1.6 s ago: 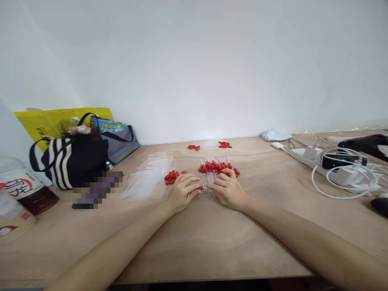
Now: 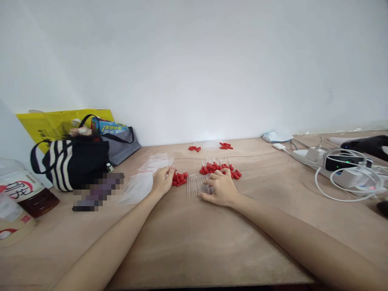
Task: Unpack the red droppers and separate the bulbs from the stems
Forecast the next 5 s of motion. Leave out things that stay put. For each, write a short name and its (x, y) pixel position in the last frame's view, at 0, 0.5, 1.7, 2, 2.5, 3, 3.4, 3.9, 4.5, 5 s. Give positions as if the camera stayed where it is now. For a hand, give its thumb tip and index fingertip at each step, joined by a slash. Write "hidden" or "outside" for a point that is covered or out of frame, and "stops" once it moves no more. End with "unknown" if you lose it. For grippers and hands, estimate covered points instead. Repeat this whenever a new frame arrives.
red dropper bulb: hidden hidden hidden (188, 172) (200, 187) (203, 192) (190, 179) (173, 171) (170, 171) hidden
clear dropper stem: hidden hidden hidden (201, 168) (209, 187) (211, 192) (216, 181) (202, 176) (197, 186) hidden
left hand: (174, 167)/(177, 172) (191, 171)/(190, 173) (203, 162)/(201, 162) (194, 172)/(193, 173) (206, 189)/(203, 188) (203, 193)/(202, 195) (188, 180)/(192, 178) (174, 172)/(171, 169) (168, 168)/(173, 170) (201, 166)/(199, 171)
right hand: (200, 195)/(205, 187) (218, 183)/(219, 181) (218, 194)/(215, 175) (217, 188)/(220, 166) (211, 188)/(208, 187) (215, 191)/(213, 192) (219, 181)/(216, 180) (205, 178)/(203, 179) (194, 197)/(199, 186) (224, 181)/(226, 187)

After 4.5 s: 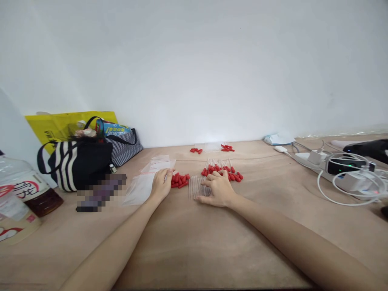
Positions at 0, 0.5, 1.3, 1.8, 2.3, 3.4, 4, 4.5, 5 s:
red dropper bulb: hidden hidden (196, 185) (201, 188) (202, 194) (169, 172) (167, 179) hidden hidden
clear dropper stem: hidden hidden (210, 179) (209, 187) (211, 193) (204, 179) (201, 188) hidden hidden
left hand: (170, 170)/(175, 171) (203, 168)/(201, 173) (196, 185)/(193, 188) (203, 192)/(205, 185) (203, 193)/(203, 196) (171, 174)/(168, 172) (166, 172)/(168, 178) (173, 171)/(173, 169) (208, 169)/(205, 168)
right hand: (196, 199)/(201, 187) (226, 183)/(228, 189) (217, 187)/(216, 170) (211, 190)/(209, 187) (213, 193)/(212, 194) (205, 180)/(203, 182) (201, 193)/(204, 184) (229, 182)/(227, 184) (230, 181)/(228, 184)

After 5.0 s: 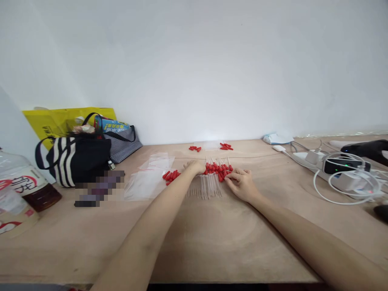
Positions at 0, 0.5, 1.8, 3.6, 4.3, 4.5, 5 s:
red dropper bulb: hidden hidden (198, 192) (156, 173) hidden hidden hidden
red dropper bulb: hidden hidden hidden hidden (202, 170) (204, 170) (189, 186)
right hand: (227, 179)/(226, 182) (227, 180)/(224, 181) (214, 191)/(214, 193) (207, 207)/(206, 182) (211, 190)/(211, 179) (215, 184)/(216, 175) (209, 190)/(208, 172)

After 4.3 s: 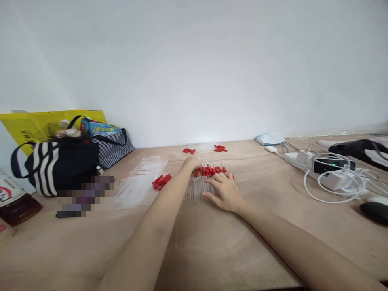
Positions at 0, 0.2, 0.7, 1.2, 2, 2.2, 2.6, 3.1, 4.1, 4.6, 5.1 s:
red dropper bulb: (196, 173) (198, 173) (182, 192) (188, 198) (188, 202) (189, 202) (178, 195) (151, 173) (151, 186) hidden hidden
clear dropper stem: hidden hidden (197, 188) (198, 196) (199, 201) (199, 200) (211, 194) (203, 176) hidden hidden hidden
left hand: (201, 166)/(199, 168) (198, 165)/(196, 166) (185, 193)/(184, 193) (190, 200)/(190, 199) (188, 203)/(190, 205) (188, 203)/(190, 205) (181, 199)/(184, 200) (154, 176)/(152, 169) (149, 181)/(150, 182) (190, 172)/(189, 174) unknown
right hand: (204, 194)/(204, 183) (208, 188)/(209, 179) (202, 194)/(201, 176) (203, 197)/(201, 197) (205, 201)/(204, 201) (205, 201)/(204, 202) (213, 196)/(212, 197) (207, 179)/(203, 179) (205, 188)/(206, 184) (223, 182)/(220, 182) (223, 181)/(221, 183)

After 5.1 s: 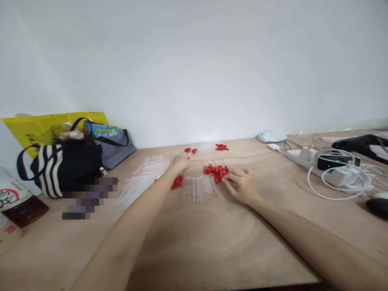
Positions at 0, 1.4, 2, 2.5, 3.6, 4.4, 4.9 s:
red dropper bulb: hidden (190, 196) (145, 176) (152, 184) hidden hidden hidden
clear dropper stem: hidden (199, 195) (204, 177) (188, 189) hidden hidden hidden
right hand: (225, 180)/(223, 181) (207, 194)/(205, 196) (209, 181)/(206, 180) (190, 189)/(191, 189) (224, 185)/(228, 187) (194, 207)/(209, 200) (205, 191)/(210, 183)

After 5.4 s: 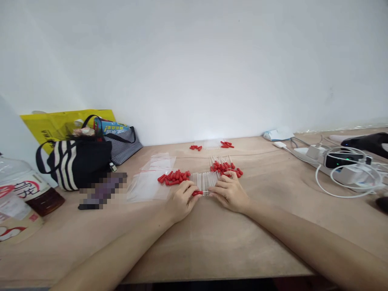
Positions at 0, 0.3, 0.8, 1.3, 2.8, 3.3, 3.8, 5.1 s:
red dropper bulb: (198, 193) (200, 195) (202, 199) (186, 191) hidden hidden hidden hidden
clear dropper stem: (207, 192) (209, 194) (211, 198) (228, 185) hidden hidden hidden hidden
clear dropper with red bulb: hidden hidden hidden hidden hidden hidden (235, 163) (211, 191)
left hand: (200, 196)/(200, 193) (203, 197)/(199, 198) (203, 201)/(199, 204) (187, 190)/(189, 192) (176, 181)/(179, 180) (200, 186)/(204, 187) (201, 186)/(204, 187) (206, 190)/(204, 191)
right hand: (211, 194)/(208, 192) (213, 195)/(212, 195) (217, 198)/(216, 199) (232, 185)/(229, 186) (230, 170)/(232, 169) (226, 172)/(231, 172) (229, 161)/(232, 166) (213, 193)/(212, 189)

